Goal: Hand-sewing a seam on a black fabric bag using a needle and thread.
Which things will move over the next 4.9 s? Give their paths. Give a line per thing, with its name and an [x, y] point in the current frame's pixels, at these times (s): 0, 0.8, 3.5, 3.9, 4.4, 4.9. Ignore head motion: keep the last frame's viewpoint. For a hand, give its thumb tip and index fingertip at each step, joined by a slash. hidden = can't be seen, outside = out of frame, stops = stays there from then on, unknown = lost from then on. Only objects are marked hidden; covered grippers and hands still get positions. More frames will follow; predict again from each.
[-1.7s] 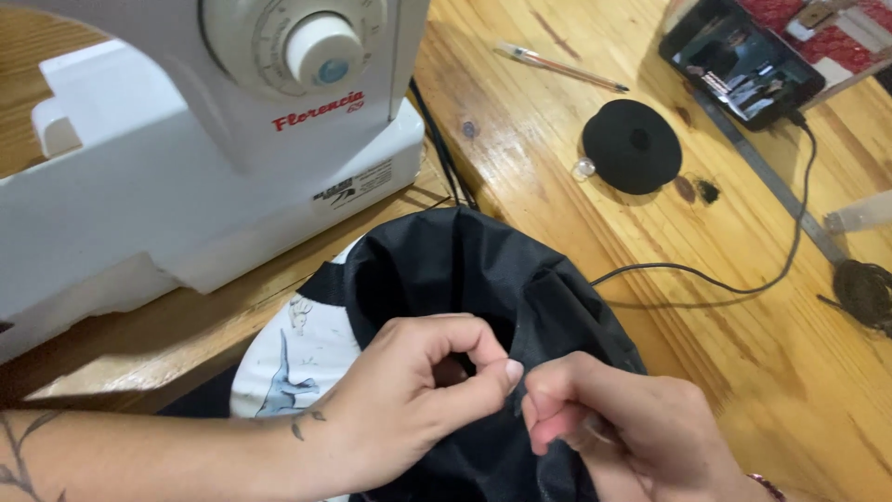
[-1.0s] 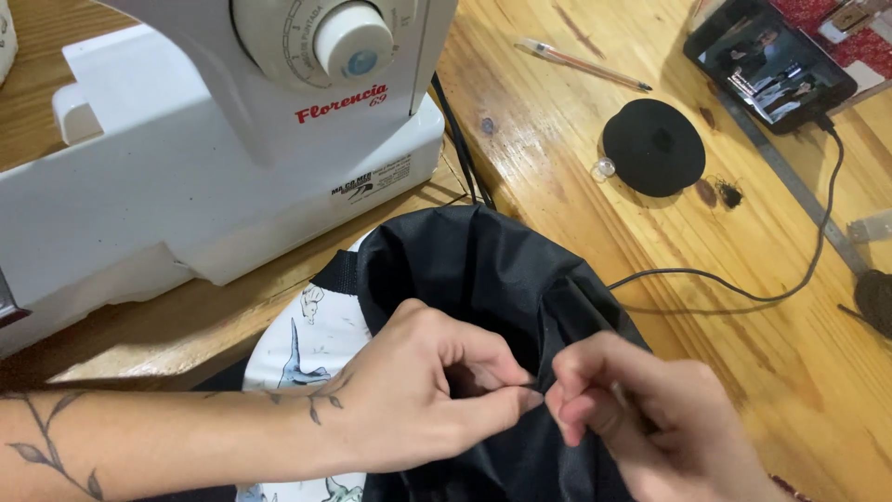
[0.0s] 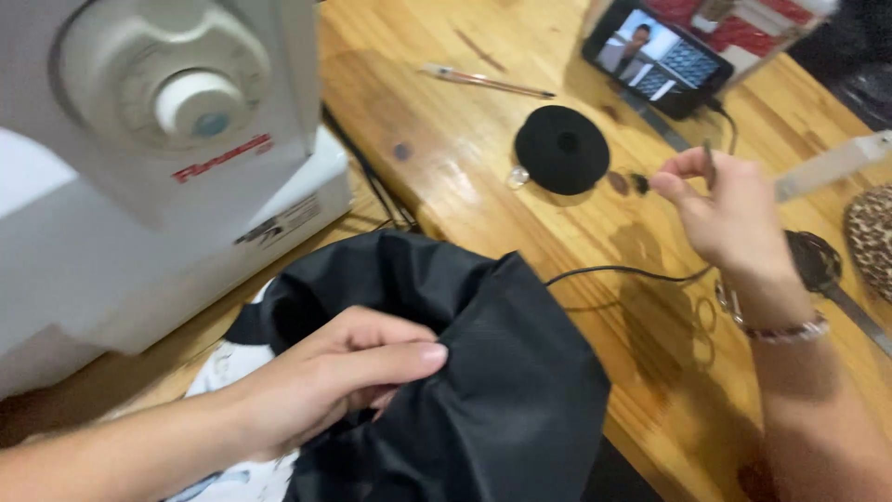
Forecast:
black-lined fabric bag with white dinosaur print: [411, 370] [391, 367] [396, 360] [392, 363] [399, 366] [424, 358]
small metal scissors: [714, 181] [559, 367] [624, 358] [596, 329] [693, 227] [690, 168]
left hand: [444, 356]/[393, 396] [442, 381]/[403, 422] [446, 435]/[478, 350] [445, 453]/[482, 308] [450, 441]/[479, 388] [460, 433]/[451, 429]
right hand: [658, 177]/[666, 178] [480, 387]/[462, 366] [538, 311]/[537, 330] [509, 308]/[502, 304] [605, 211]/[607, 220] [651, 163]/[651, 175]

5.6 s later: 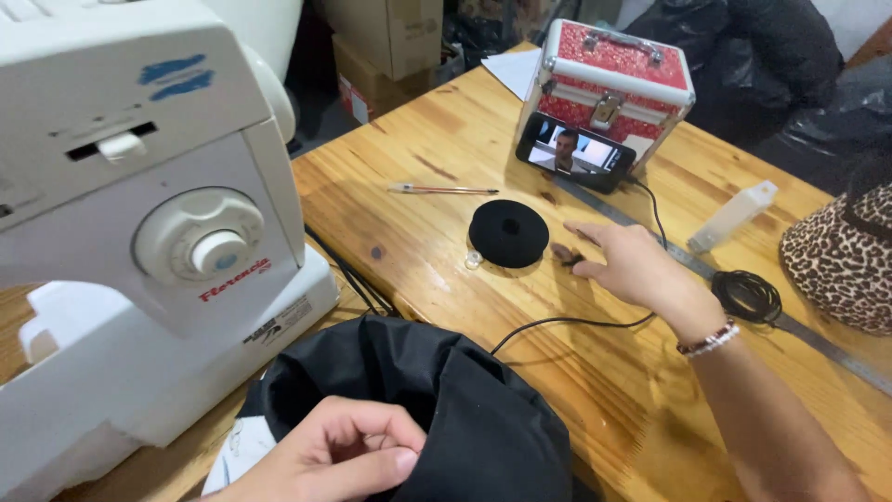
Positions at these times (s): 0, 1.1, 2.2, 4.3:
black-lined fabric bag with white dinosaur print: [404, 411] [422, 465] [401, 420] [395, 412]
small metal scissors: hidden [648, 406] hidden outside
left hand: [419, 453]/[414, 480] outside/[446, 473] [410, 465]/[406, 487] [349, 479]/[365, 495]
right hand: [578, 263]/[570, 222] [569, 399]/[560, 400] [640, 480]/[628, 461] [441, 493]/outside

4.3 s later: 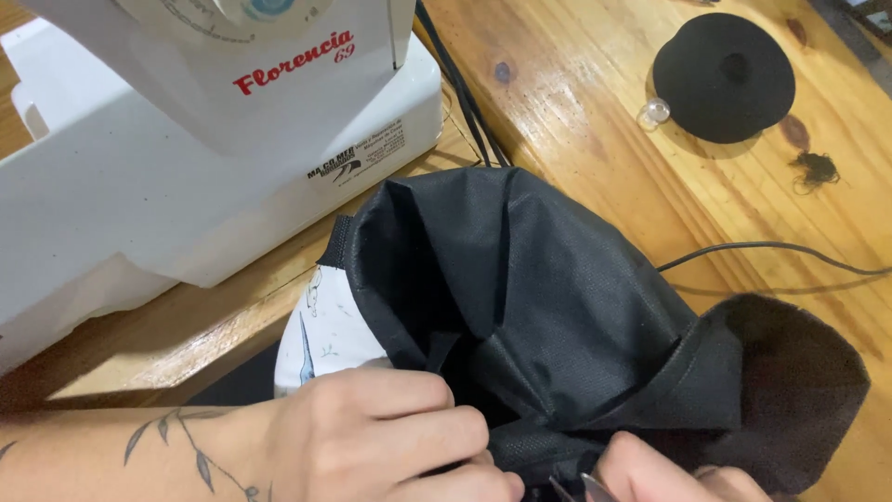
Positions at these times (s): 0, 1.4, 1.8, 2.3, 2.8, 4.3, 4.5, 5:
black-lined fabric bag with white dinosaur print: [530, 342] [542, 348] [564, 381] [607, 407] [587, 427] [551, 484] [533, 445] [514, 424]
small metal scissors: [585, 489] hidden outside outside outside outside outside outside
left hand: [485, 474]/[492, 474] [511, 491]/[493, 491] outside outside outside/[595, 486] outside outside outside

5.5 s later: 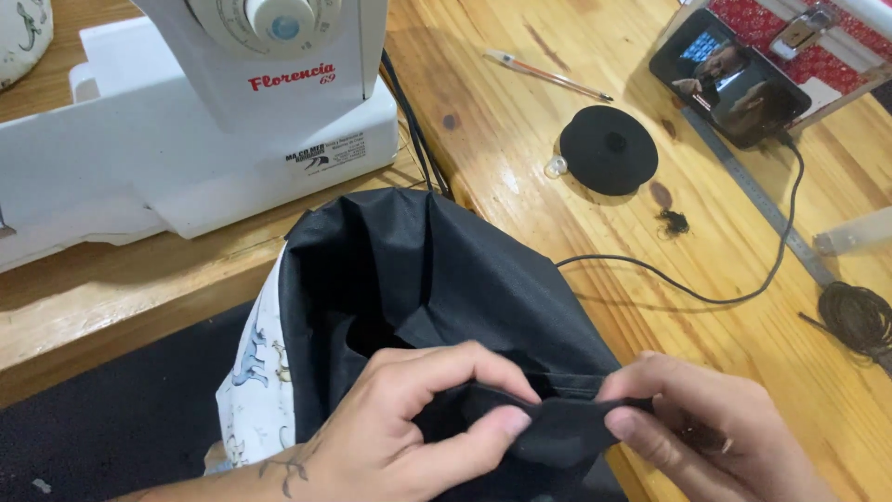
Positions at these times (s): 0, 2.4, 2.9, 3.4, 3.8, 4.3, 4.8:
black-lined fabric bag with white dinosaur print: [418, 349] [436, 345] [430, 345] [435, 338] [425, 351] [467, 363] [458, 349]
small metal scissors: [697, 435] hidden hidden [610, 485] [664, 421] [823, 404] [820, 352]
left hand: [515, 412]/[528, 400] [515, 463]/[484, 463] [511, 466]/[481, 466] [513, 439]/[513, 444] [536, 421]/[545, 422] [535, 423]/[572, 409] [534, 391]/[456, 318]

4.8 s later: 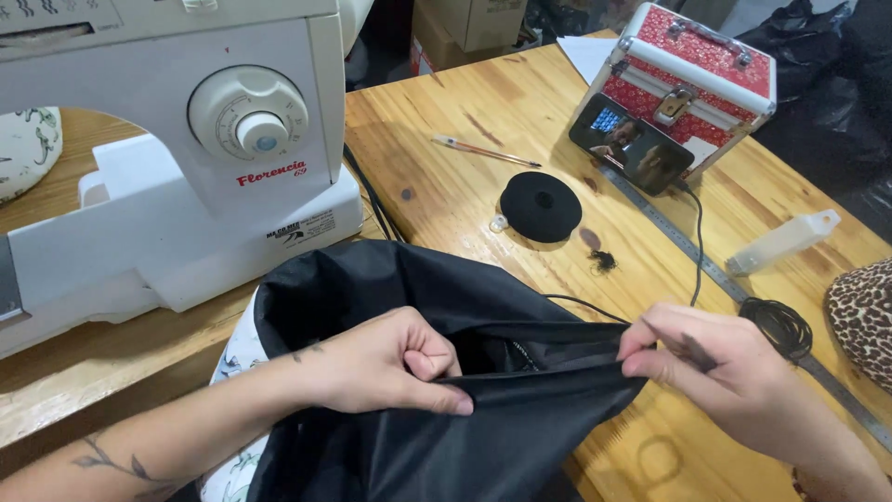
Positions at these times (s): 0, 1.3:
small metal scissors: [694, 354] [655, 386]
left hand: [471, 409]/[403, 354] [420, 308]/[403, 356]
right hand: [633, 355]/[634, 371] [595, 405]/[605, 405]

